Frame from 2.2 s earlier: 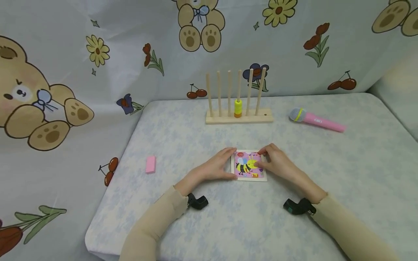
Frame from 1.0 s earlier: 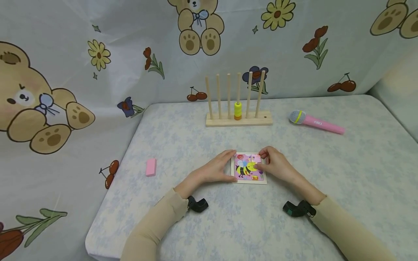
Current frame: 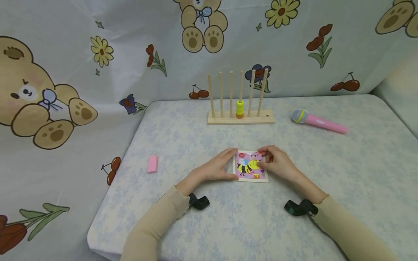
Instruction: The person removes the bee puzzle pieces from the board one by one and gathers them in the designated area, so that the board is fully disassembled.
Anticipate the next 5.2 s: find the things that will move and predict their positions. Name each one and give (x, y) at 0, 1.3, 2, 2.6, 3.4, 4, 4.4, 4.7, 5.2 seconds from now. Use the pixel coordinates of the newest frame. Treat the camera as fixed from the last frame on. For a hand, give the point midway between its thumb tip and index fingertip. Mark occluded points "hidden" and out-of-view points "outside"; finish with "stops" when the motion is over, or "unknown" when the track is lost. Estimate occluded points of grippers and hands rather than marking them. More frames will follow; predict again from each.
pink corner puzzle piece with heart pattern: (257, 156) (261, 152) (312, 142) (313, 145) (313, 149) stops
right hand: (261, 158) (265, 153) (315, 141) (318, 144) (316, 149) (266, 158) (263, 164) (263, 167) (263, 167)

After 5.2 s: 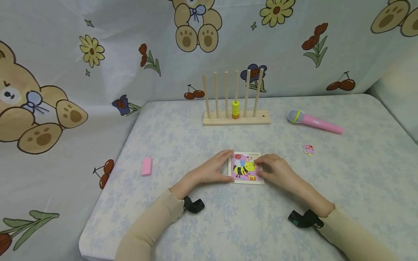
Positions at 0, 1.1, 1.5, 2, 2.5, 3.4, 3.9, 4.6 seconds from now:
yellow and pink bee-face puzzle piece: (253, 167) (253, 166) (255, 164) (291, 154) (313, 159) (309, 163) stops
right hand: (259, 168) (258, 168) (260, 165) (298, 154) (322, 159) (316, 163) (300, 142) (258, 171)

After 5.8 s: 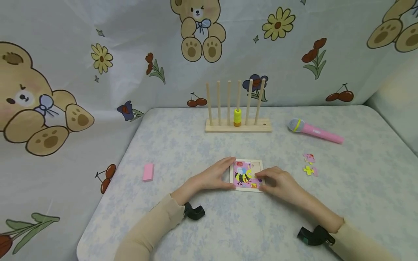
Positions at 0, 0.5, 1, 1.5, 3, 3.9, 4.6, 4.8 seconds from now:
pink corner puzzle piece with honey pot: (256, 183) (256, 183) (256, 183) (256, 182) (305, 178) (312, 183) (316, 186) (316, 185)
right hand: (261, 183) (260, 182) (260, 182) (260, 183) (309, 178) (316, 181) (320, 185) (319, 184)

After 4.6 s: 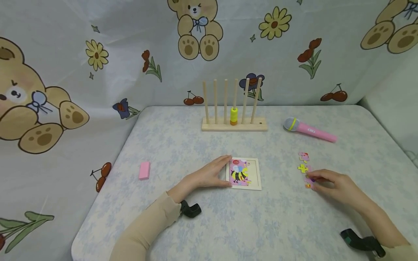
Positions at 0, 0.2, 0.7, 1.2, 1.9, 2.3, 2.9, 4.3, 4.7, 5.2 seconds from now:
right hand: (314, 183) (314, 182) (303, 160) (259, 157) (252, 164) stops

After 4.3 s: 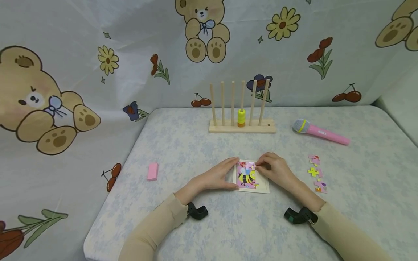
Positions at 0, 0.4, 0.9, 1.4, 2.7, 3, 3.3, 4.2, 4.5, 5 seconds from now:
pink edge puzzle piece with blue wing tip: (250, 165) (250, 166) (250, 165) (252, 155) (296, 153) stops
right hand: (259, 168) (259, 167) (259, 166) (263, 157) (307, 152) (307, 155) (308, 154) (255, 169) (253, 171) (253, 173)

